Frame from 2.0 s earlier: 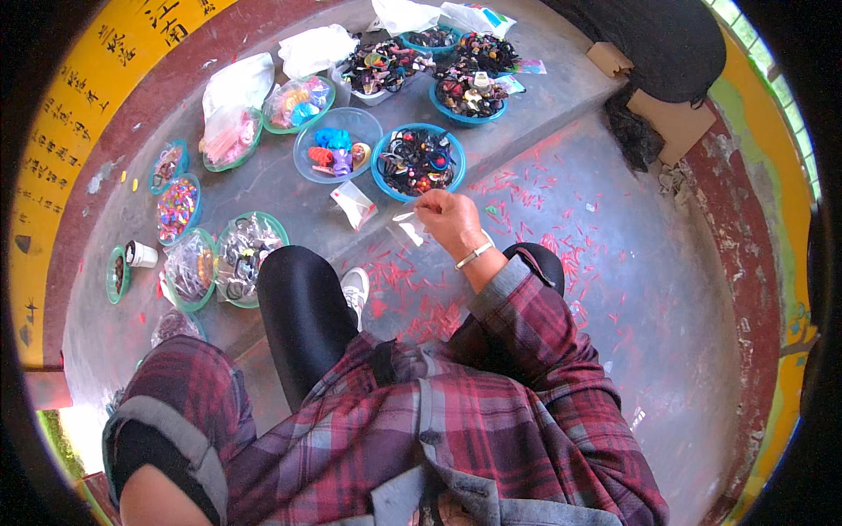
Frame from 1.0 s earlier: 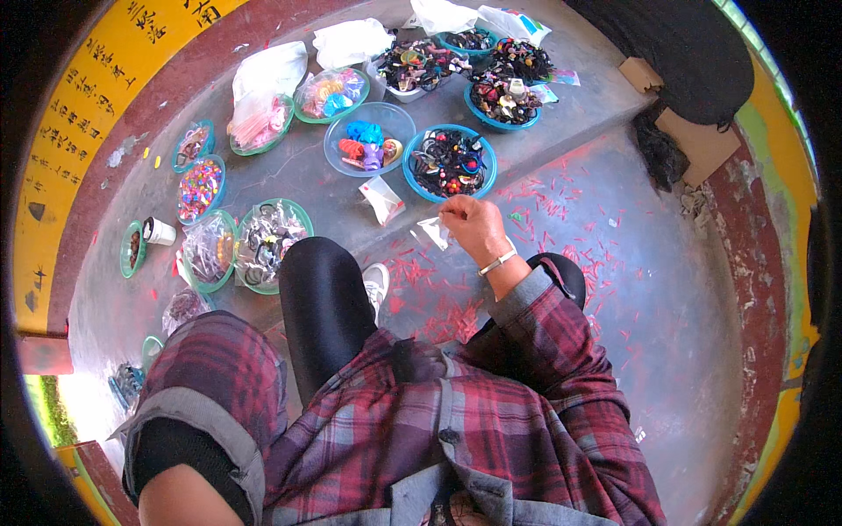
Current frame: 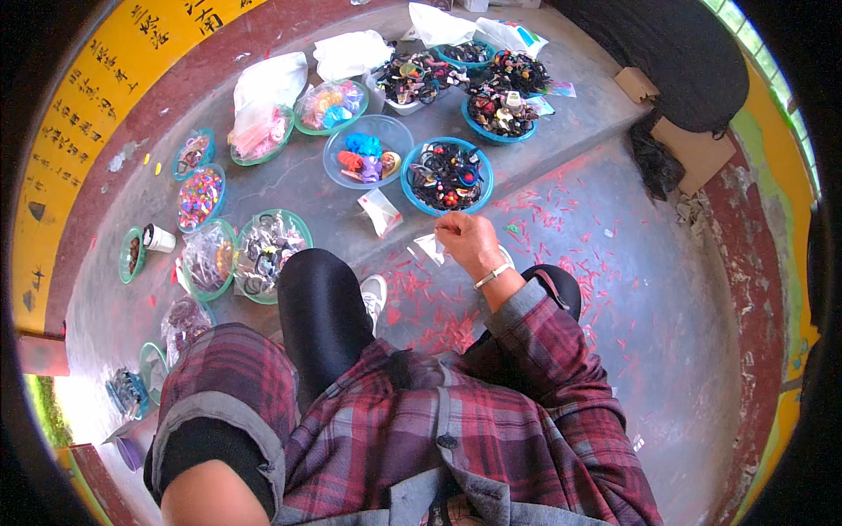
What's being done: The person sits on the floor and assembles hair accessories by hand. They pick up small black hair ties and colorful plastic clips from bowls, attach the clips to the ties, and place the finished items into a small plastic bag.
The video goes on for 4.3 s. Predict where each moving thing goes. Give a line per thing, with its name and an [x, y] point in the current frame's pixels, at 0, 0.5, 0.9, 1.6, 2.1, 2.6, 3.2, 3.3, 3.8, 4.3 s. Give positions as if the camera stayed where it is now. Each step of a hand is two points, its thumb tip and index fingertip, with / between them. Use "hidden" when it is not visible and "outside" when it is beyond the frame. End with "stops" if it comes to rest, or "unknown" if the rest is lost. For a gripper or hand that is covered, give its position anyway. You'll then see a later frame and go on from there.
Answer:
small clear plastic bag: [430, 247] [427, 249] [429, 249] [438, 240] [435, 178] stops
right hand: [440, 233]/[438, 229] [439, 234]/[438, 231] [439, 234]/[437, 230] [440, 219]/[437, 223] [445, 167]/[441, 168] stops

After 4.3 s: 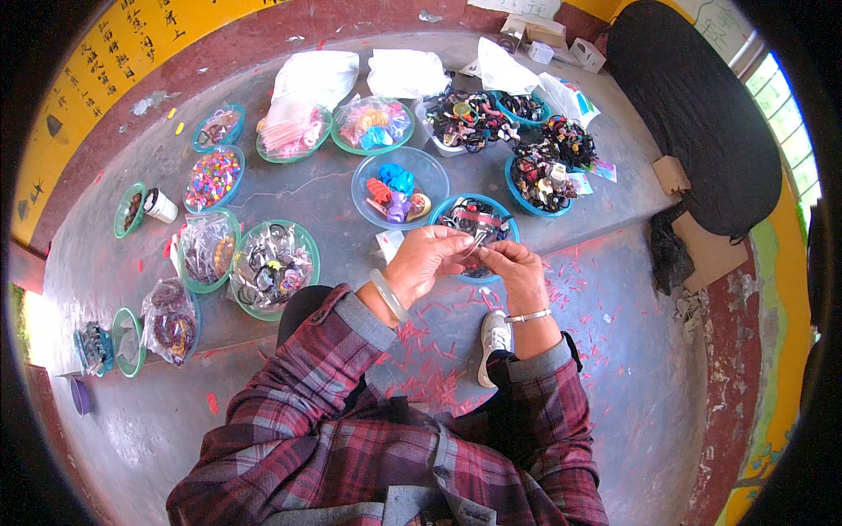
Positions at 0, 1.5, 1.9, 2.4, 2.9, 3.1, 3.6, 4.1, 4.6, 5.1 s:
left hand: [467, 237]/[473, 241] [467, 242]/[471, 241] [467, 240]/[471, 241] [476, 251]/[477, 251] [478, 261]/[480, 259] [474, 263]/[475, 264] [469, 267]/[470, 266] [471, 278]/[469, 278] [468, 284]/[475, 264] [467, 278]/[476, 265]
right hand: [483, 250]/[483, 249] [482, 255]/[483, 248] [488, 254]/[490, 246] [487, 259]/[488, 242] [489, 257]/[490, 251] [489, 258]/[491, 248] [479, 267]/[480, 259] [479, 275]/[478, 269] [478, 278]/[476, 275] [477, 274]/[474, 268]

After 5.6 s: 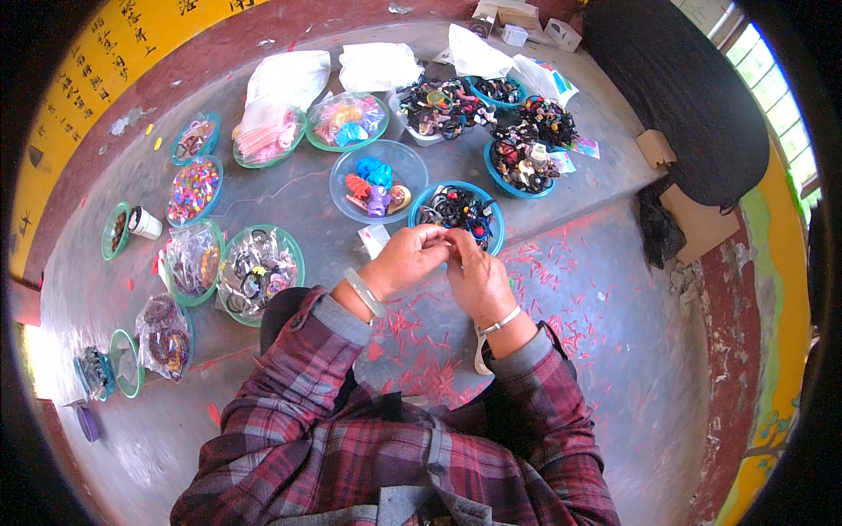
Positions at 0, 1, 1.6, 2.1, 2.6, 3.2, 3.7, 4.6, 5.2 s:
small clear plastic bag: [446, 246] [426, 219] [421, 216] [427, 215] [426, 214] [451, 246] [448, 243] [464, 235] [454, 239]
black hair tie with blue ornament: hidden hidden hidden [491, 216] [484, 197] [489, 214] [489, 218] [508, 218] [491, 224]
left hand: [451, 247]/[456, 242] [413, 203]/[424, 202] [416, 200]/[425, 202] [420, 201]/[429, 203] [422, 202]/[432, 202] [451, 233]/[465, 240] [448, 228]/[463, 232] [470, 213]/[486, 215] [459, 212]/[477, 215]
right hand: [456, 259]/[451, 233] [496, 224]/[496, 225] [476, 238]/[481, 234] [492, 205]/[489, 206] [494, 182]/[489, 183] [493, 196]/[485, 198] [497, 217]/[495, 215] [525, 202]/[521, 206] [492, 210]/[486, 210]

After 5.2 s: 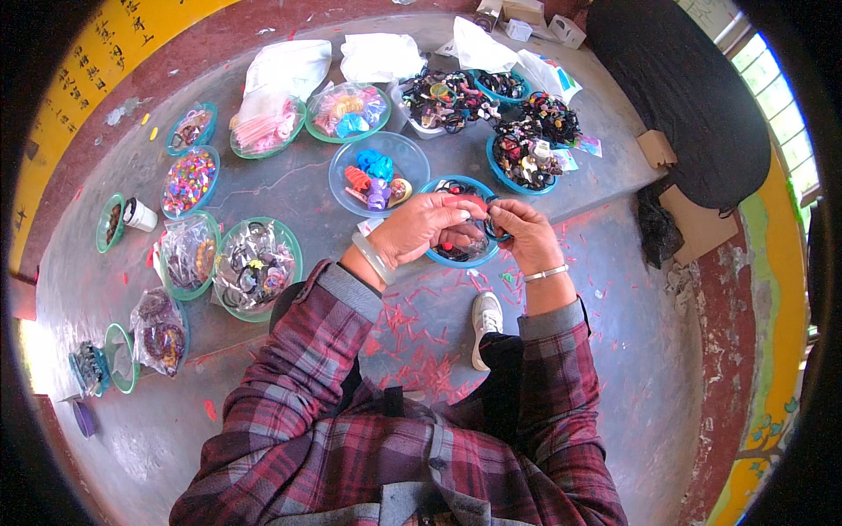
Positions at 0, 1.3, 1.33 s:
left hand: [465, 210]/[483, 212] [459, 220]/[469, 229] [459, 220]/[470, 228]
right hand: [498, 207]/[491, 207] [480, 222]/[480, 213] [480, 223]/[480, 214]

